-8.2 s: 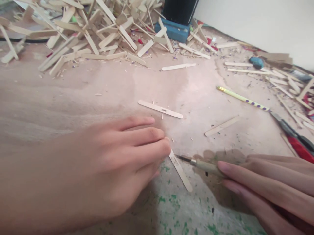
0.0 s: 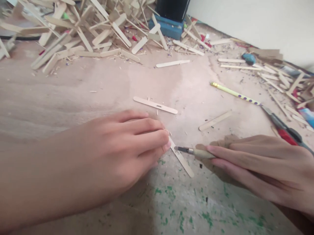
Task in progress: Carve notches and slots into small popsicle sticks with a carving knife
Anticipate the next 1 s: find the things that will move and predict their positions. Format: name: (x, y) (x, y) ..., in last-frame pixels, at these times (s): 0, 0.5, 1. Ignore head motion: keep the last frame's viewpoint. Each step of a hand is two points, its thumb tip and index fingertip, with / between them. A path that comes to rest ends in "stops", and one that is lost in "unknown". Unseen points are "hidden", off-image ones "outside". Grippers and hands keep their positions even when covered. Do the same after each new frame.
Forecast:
small wooden popsicle stick: (180, 156) (179, 155) (175, 145)
left hand: (157, 158)/(162, 152) (158, 155)/(159, 153) (152, 174)/(153, 178)

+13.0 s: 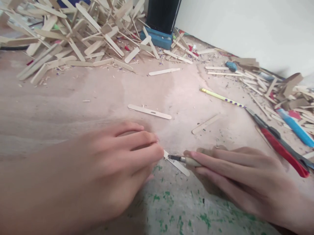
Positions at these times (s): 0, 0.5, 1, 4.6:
carving knife with pale wooden handle: (192, 162) (197, 172) (202, 160) (189, 173)
small wooden popsicle stick: hidden (169, 158) (169, 155) (160, 184)
right hand: (200, 166)/(185, 157) (205, 173)/(185, 171) (206, 162)/(192, 156) (191, 175)/(177, 179)

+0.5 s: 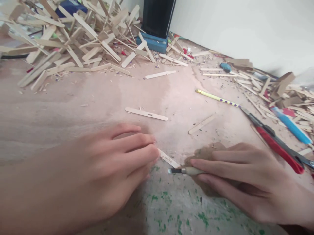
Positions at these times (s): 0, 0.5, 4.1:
carving knife with pale wooden handle: (193, 171) (198, 159) (184, 172)
small wooden popsicle stick: (166, 158) (165, 155) (157, 184)
left hand: (142, 166)/(149, 168) (140, 158)/(151, 161) (138, 172)/(149, 165)
right hand: (201, 172)/(181, 171) (202, 161)/(188, 156) (186, 174)/(173, 178)

